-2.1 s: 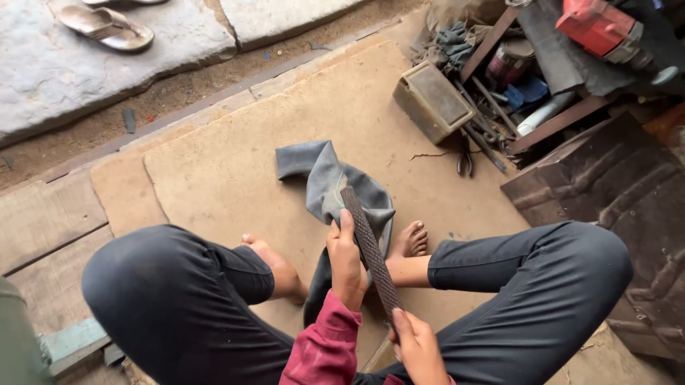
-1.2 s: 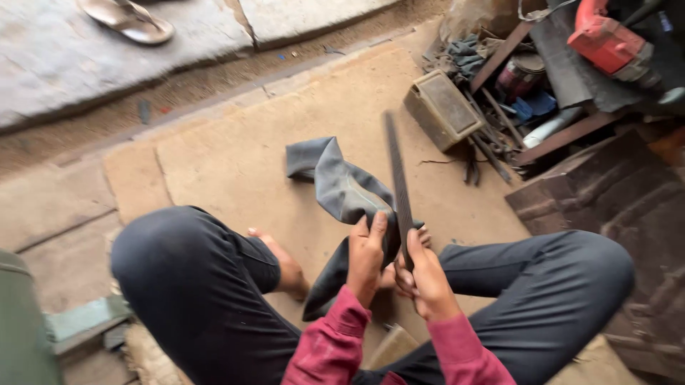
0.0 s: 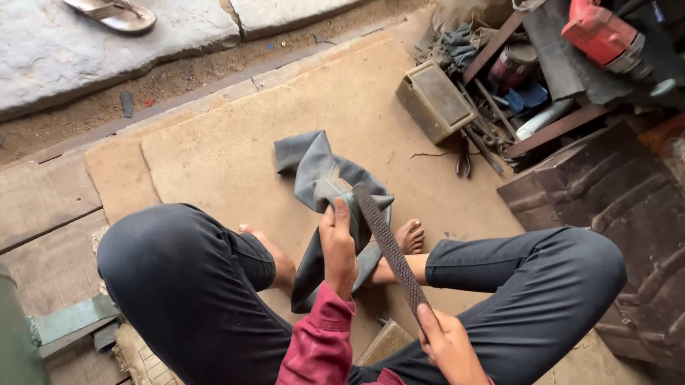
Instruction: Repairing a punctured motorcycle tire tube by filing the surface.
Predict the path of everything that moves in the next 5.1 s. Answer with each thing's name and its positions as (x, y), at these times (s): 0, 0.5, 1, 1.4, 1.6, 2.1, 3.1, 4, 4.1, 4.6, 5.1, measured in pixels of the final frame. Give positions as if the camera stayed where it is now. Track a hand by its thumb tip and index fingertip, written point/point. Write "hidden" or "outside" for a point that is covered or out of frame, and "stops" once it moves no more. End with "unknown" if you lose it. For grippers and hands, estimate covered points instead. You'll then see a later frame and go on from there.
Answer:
gray rubber inner tube: (334, 192) (338, 192) (350, 202) (344, 197) (336, 197) (344, 196) (336, 197) (345, 203) (345, 203) (349, 206) (342, 199)
long metal rasp file: (393, 257) (370, 191) (388, 234) (401, 241) (389, 280) (378, 213) (387, 263) (384, 221) (389, 197) (393, 232) (387, 261)
left hand: (340, 202)/(357, 199) (351, 205)/(360, 211) (358, 207)/(368, 206) (354, 205)/(364, 210) (344, 201)/(357, 204) (354, 206)/(366, 215) (345, 205)/(362, 208) (354, 211)/(365, 222) (360, 211)/(364, 231) (361, 210)/(370, 221) (352, 209)/(364, 211)
right hand: (424, 308)/(424, 336) (384, 237)/(380, 268) (403, 283)/(399, 310) (414, 294)/(406, 325) (416, 337)/(412, 362) (396, 273)/(388, 300) (414, 314)/(411, 339) (394, 276)/(387, 301) (397, 247)/(387, 270) (399, 288)/(393, 312) (402, 316)/(396, 341)

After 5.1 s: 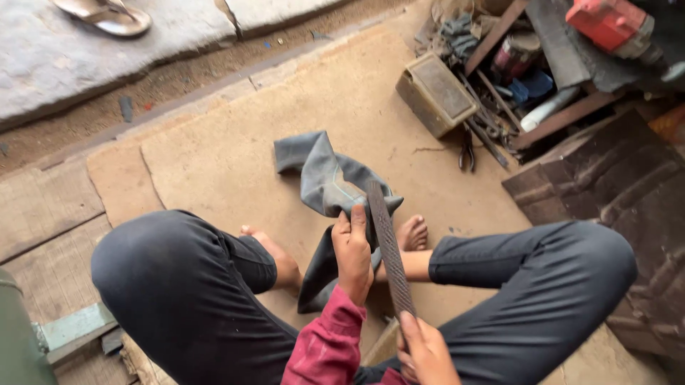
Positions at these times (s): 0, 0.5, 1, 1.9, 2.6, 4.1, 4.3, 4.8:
gray rubber inner tube: (345, 198) (350, 205) (354, 201) (357, 200) (356, 204) (361, 201) stops
long metal rasp file: (392, 259) (405, 191) (396, 243) (397, 221) (398, 261) (420, 211) (403, 269) (410, 191)
left hand: (355, 208)/(367, 209) (373, 214)/(378, 221) (373, 209)/(380, 224) (376, 213)/(375, 231) (371, 211)/(374, 229) (384, 220)/(384, 225) (385, 220)/(387, 209) (389, 222)/(389, 212)
right hand: (408, 314)/(403, 339) (412, 237)/(405, 268) (410, 294)/(399, 321) (411, 273)/(402, 296) (410, 325)/(402, 333) (429, 274)/(419, 302) (419, 330)/(413, 355) (416, 235)/(406, 261)

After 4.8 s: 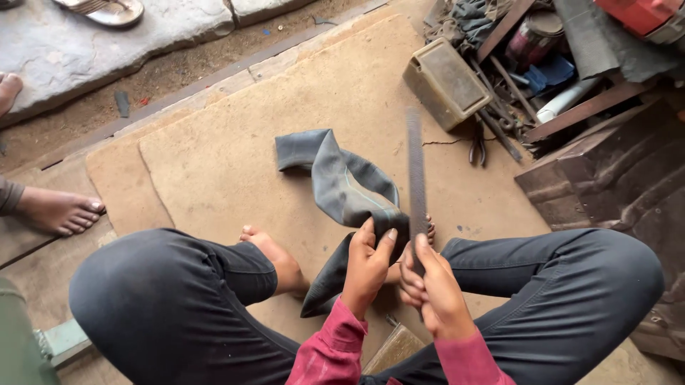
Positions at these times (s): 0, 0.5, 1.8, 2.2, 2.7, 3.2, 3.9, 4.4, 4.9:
long metal rasp file: (417, 195) (406, 225) (409, 237) (429, 223) (404, 196) (405, 256) (415, 259) (415, 203) (423, 193)
left hand: (394, 228)/(394, 217) (389, 229)/(391, 221) (390, 232)/(380, 215) (394, 228)/(393, 214) (387, 233)/(389, 228) (369, 217)/(378, 211) (370, 207)/(382, 204) (399, 218)/(406, 225) (404, 223)/(408, 233)
right hand: (423, 242)/(411, 270) (416, 282)/(408, 308) (416, 297)/(409, 322) (437, 278)/(428, 305) (416, 247)/(407, 275) (421, 317)/(414, 337) (432, 320)/(433, 328) (421, 257)/(414, 287) (432, 236)/(424, 269)

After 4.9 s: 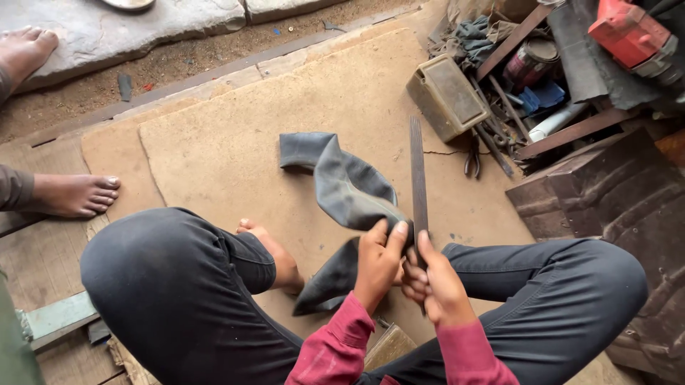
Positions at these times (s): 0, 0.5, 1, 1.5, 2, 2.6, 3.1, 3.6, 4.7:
gray rubber inner tube: (370, 209) (356, 202) (362, 203) (368, 210) (364, 213) (360, 205) (359, 202) (359, 200) (370, 213)
long metal rasp file: (420, 198) (393, 261) (427, 232) (447, 195) (425, 201) (397, 223) (407, 265) (421, 230) (422, 216)
left hand: (402, 225)/(405, 235) (370, 214)/(382, 210) (385, 213)/(390, 222) (401, 227)/(398, 241) (394, 229)/(393, 238) (387, 222)/(389, 210) (387, 223)/(385, 204) (389, 226)/(391, 217) (402, 241)/(404, 231)
right hand: (426, 240)/(417, 271) (404, 315)/(395, 336) (429, 288)/(419, 316) (448, 248)/(432, 275) (432, 237)/(422, 264) (405, 280)/(393, 308) (426, 323)/(417, 352) (431, 293)/(419, 325) (425, 245)/(417, 271)

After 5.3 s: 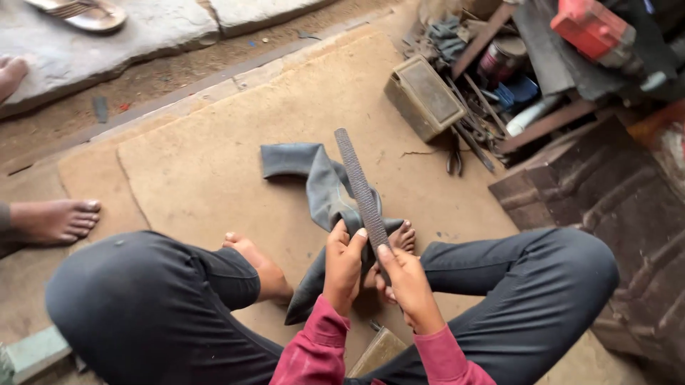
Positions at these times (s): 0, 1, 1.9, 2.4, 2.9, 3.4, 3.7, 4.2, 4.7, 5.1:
gray rubber inner tube: (342, 210) (345, 207) (346, 211) (337, 212) (338, 207) (339, 206) (343, 211) (329, 209) (343, 212) (345, 215)
long metal rasp file: (365, 203) (389, 265) (381, 208) (386, 255) (422, 224) (393, 268) (385, 227) (374, 261) (389, 195) (390, 245)
left hand: (366, 230)/(368, 215) (361, 219)/(373, 219) (363, 218)/(371, 221) (354, 216)/(364, 214) (363, 217)/(369, 220) (351, 214)/(363, 215) (363, 218)/(371, 228) (336, 215)/(358, 213) (359, 222)/(362, 227) (372, 229)/(372, 236)
right hand: (382, 254)/(373, 275) (405, 321)/(401, 341) (390, 255)/(384, 274) (409, 314)/(407, 336) (429, 280)/(423, 299) (411, 336)/(415, 305) (391, 288)/(397, 253) (396, 323)/(401, 296) (393, 244)/(399, 222) (402, 310)/(407, 283)

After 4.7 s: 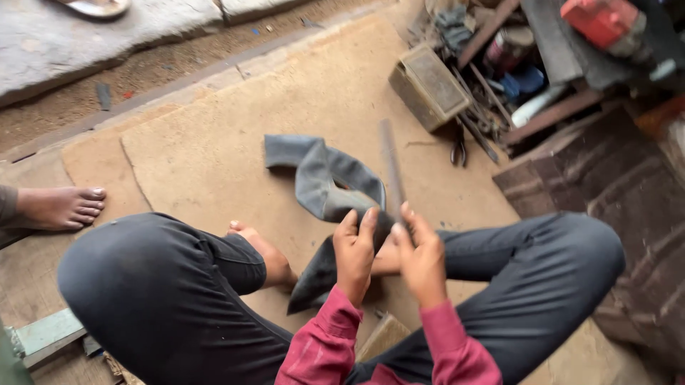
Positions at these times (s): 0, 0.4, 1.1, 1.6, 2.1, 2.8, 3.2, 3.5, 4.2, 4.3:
long metal rasp file: (395, 187) (395, 237) (390, 231) (415, 238) (387, 276) (381, 211) (403, 261) (383, 209) (378, 213) (374, 214)
left hand: (365, 213)/(367, 219) (377, 220)/(378, 227) (372, 222)/(363, 202) (371, 219)/(370, 207) (362, 212)/(360, 215) (364, 211)/(367, 212) (360, 206)/(361, 206) (367, 207)/(369, 211) (370, 219)/(372, 225) (365, 220)/(366, 230)
right hand: (398, 236)/(404, 215) (405, 300)/(411, 275) (401, 293)/(405, 268) (420, 299)/(434, 277) (400, 353)/(404, 317) (391, 272)/(397, 238) (414, 336)/(414, 299) (406, 278)/(397, 233) (401, 285)/(398, 241) (400, 280)/(395, 238)

